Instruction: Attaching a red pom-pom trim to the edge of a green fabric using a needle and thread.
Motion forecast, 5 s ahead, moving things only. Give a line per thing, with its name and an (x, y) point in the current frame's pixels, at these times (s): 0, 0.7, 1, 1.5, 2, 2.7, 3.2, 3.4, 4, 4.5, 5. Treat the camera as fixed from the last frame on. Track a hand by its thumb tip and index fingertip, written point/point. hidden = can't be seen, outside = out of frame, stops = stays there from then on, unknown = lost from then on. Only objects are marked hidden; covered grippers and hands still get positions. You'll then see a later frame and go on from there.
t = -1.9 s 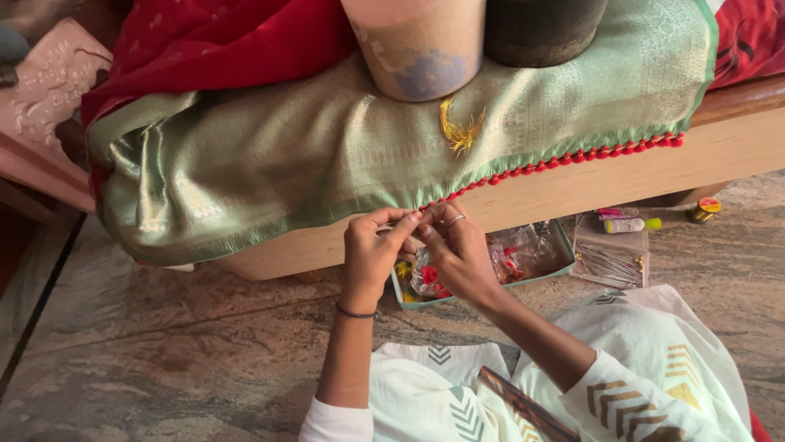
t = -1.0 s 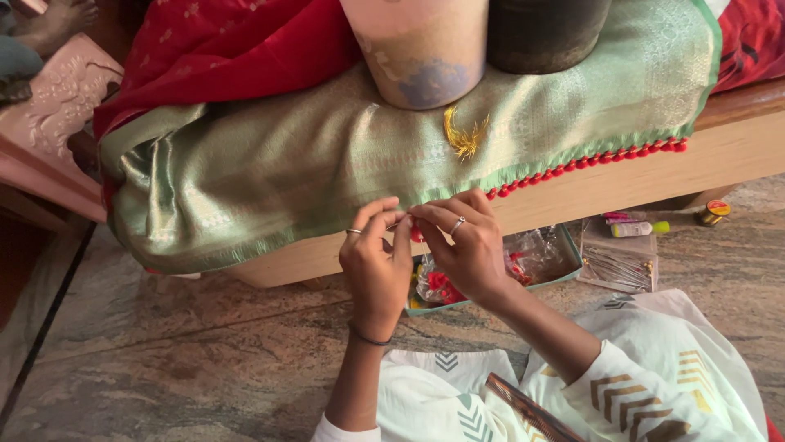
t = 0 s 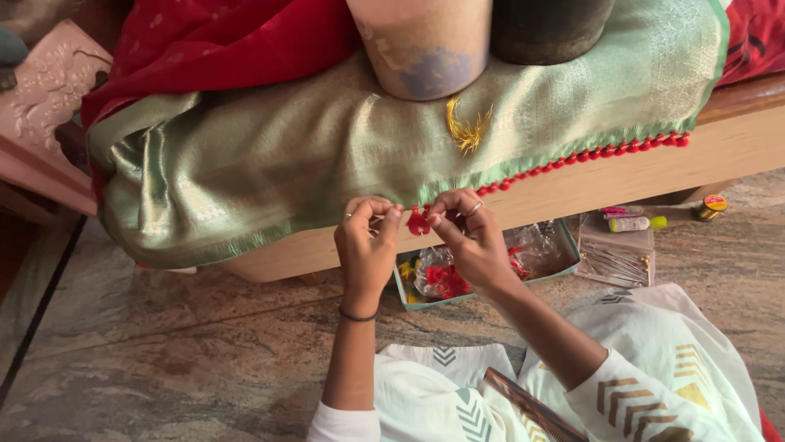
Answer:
green fabric with red pom-pom trim: (386, 147) (381, 152) (385, 151) (379, 149) (377, 148) (368, 150) (366, 150) (369, 151) (370, 151) stops
black-handled scissors: hidden hidden hidden hidden outside (580, 383) (505, 316) (502, 310) (517, 304) (547, 273) (546, 234)
red thread tuft with needle: (418, 222) (432, 218) (427, 225) (418, 219) (416, 221) (398, 224) (393, 230) (396, 229) (399, 212) (418, 234) (416, 243)
left hand: (396, 207)/(393, 212) (415, 209)/(442, 206) (408, 196)/(409, 225) (404, 206)/(413, 188) (406, 211)/(401, 222) (379, 226)/(385, 227) (383, 228)/(387, 231) (387, 230)/(391, 234) (392, 220)/(386, 213) (411, 220)/(423, 222) (410, 234)/(424, 232)
right hand: (427, 220)/(430, 220) (443, 191)/(440, 194) (435, 192)/(436, 193) (441, 225)/(441, 225) outside (573, 421)/(559, 388) (529, 345)/(537, 353) (524, 337)/(534, 348) (535, 331)/(551, 342) (565, 316)/(573, 300) (585, 288)/(583, 242)

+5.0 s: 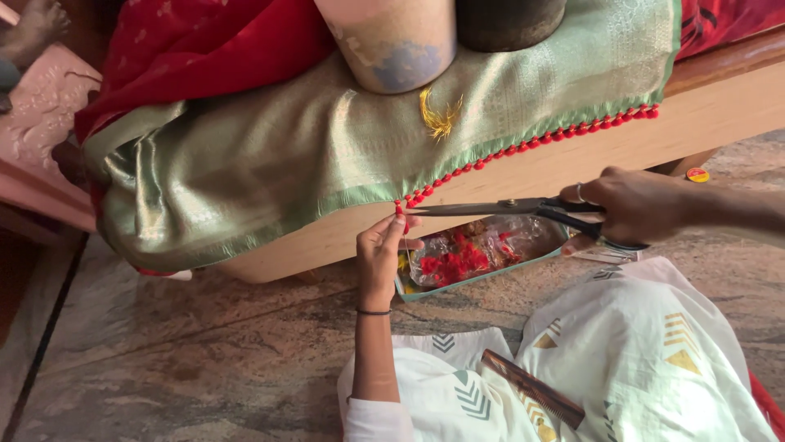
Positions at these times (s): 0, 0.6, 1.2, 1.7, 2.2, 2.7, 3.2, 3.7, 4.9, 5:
black-handled scissors: (525, 206) (519, 199) (538, 199) (519, 203) (508, 202) (501, 205) (502, 204) (500, 203) (590, 387) (587, 434)
red thread tuft with needle: (405, 226) (405, 227) (407, 214) (409, 222) (408, 225) (410, 227) (412, 225) (413, 223) (418, 232) (424, 236)
left hand: (399, 218)/(412, 216) (399, 219)/(414, 219) (401, 200)/(412, 200) (404, 212)/(418, 211) (401, 216)/(415, 216) (403, 217)/(416, 216) (402, 217)/(416, 217) (403, 217)/(416, 217) (409, 226)/(421, 227) (417, 229)/(429, 230)
right hand: (562, 253)/(561, 212) (549, 242)/(557, 212) (576, 244)/(590, 212) (554, 246)/(563, 218) (538, 240)/(549, 213) (535, 246)/(535, 209) (538, 243)/(542, 213) (535, 247)/(539, 214) (623, 428)/(606, 391) outside

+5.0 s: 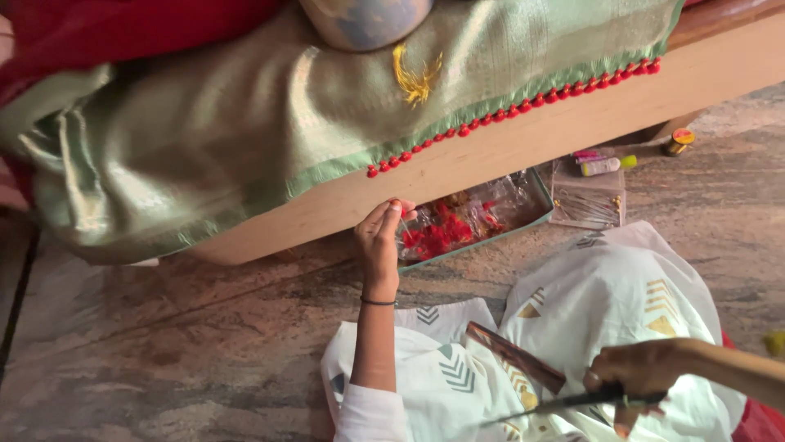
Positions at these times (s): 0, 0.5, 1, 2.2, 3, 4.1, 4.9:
red thread tuft with needle: (404, 210) (437, 204) (630, 295) stops
left hand: (394, 204)/(407, 204) (421, 213)/(433, 212) (403, 220)/(401, 224) (347, 166)/(372, 165) (371, 177)/(367, 174) (365, 171)/(377, 167) (394, 180)/(398, 174)
right hand: (622, 437)/(627, 411) (439, 270)/(441, 242) (551, 325)/(566, 336) (547, 355)/(566, 350) (523, 364)/(534, 361) (469, 144)/(456, 146) (470, 144)/(462, 147)

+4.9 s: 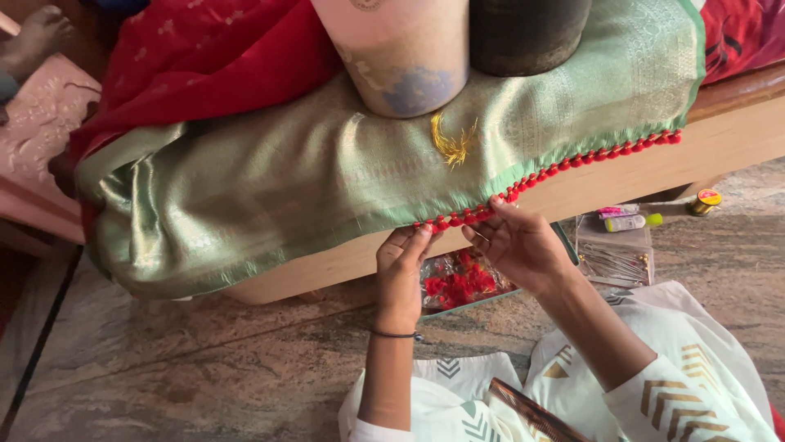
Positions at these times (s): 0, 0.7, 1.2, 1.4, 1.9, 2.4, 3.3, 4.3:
green fabric with red pom-pom trim: (375, 166) (373, 161) (370, 167) (360, 167) (350, 178) (348, 164) (354, 159) (355, 162)
left hand: (425, 230)/(428, 224) (439, 220)/(445, 216) (392, 235)/(421, 204) (382, 222)/(428, 189) (377, 231)/(422, 242) (335, 220)/(347, 221) (343, 224)/(354, 224) (367, 225)/(359, 200)
right hand: (497, 201)/(489, 203) (527, 184)/(518, 187) (642, 148)/(610, 139) (680, 133)/(645, 115) (661, 128)/(663, 113) (679, 94)/(675, 95) (700, 92)/(698, 77) (680, 40)/(688, 47)

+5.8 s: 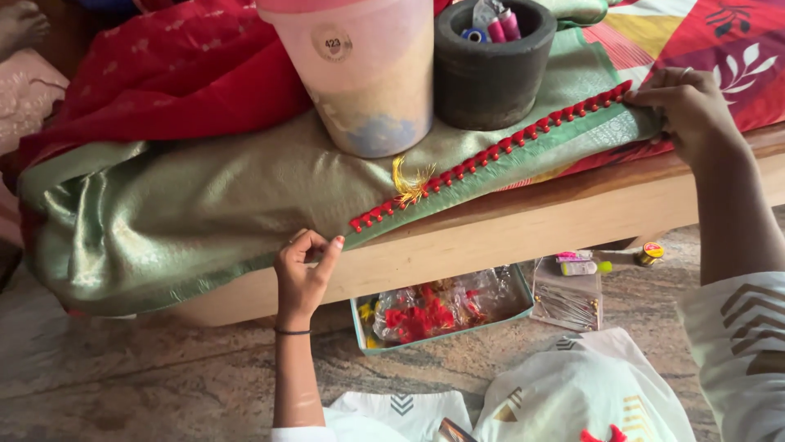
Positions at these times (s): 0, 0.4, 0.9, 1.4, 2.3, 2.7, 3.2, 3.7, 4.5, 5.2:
green fabric with red pom-pom trim: (336, 194) (337, 195) (338, 193) (335, 191) (330, 194) (325, 194) (331, 190) (329, 173) (330, 163) (330, 161)
left hand: (338, 239)/(324, 257) (338, 238)/(323, 256) (338, 238)/(324, 258) (338, 236)/(323, 255) (334, 239)/(318, 257) (338, 256)/(322, 259) (339, 255)/(334, 253) (351, 246)/(351, 239) (335, 190)/(377, 168) (365, 214)/(421, 195)
right hand: (633, 93)/(645, 104) (639, 96)/(652, 103) (642, 95)/(649, 100) (643, 88)/(652, 93) (633, 93)/(644, 97) (648, 115)/(672, 123) (705, 80)/(677, 117) (608, 147)/(642, 143) (573, 186)/(558, 187) (446, 175)/(420, 179)

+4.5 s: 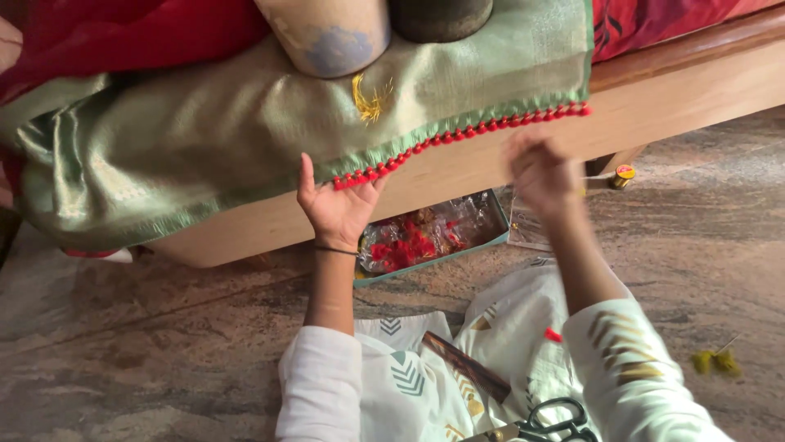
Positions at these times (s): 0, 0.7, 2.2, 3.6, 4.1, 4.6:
green fabric with red pom-pom trim: (294, 128) (298, 127) (301, 127) (296, 144) (288, 146) (287, 154)
left hand: (302, 156)/(346, 130) (333, 178)/(391, 155) (346, 177)/(400, 149) (363, 151)/(412, 138) (393, 155)/(430, 146) (376, 167)/(432, 145)
right hand: (552, 135)/(537, 137) (424, 136)/(397, 141) (674, 120)/(650, 55) (645, 85)/(581, 93) (590, 102)/(586, 105) (601, 113)/(598, 112)

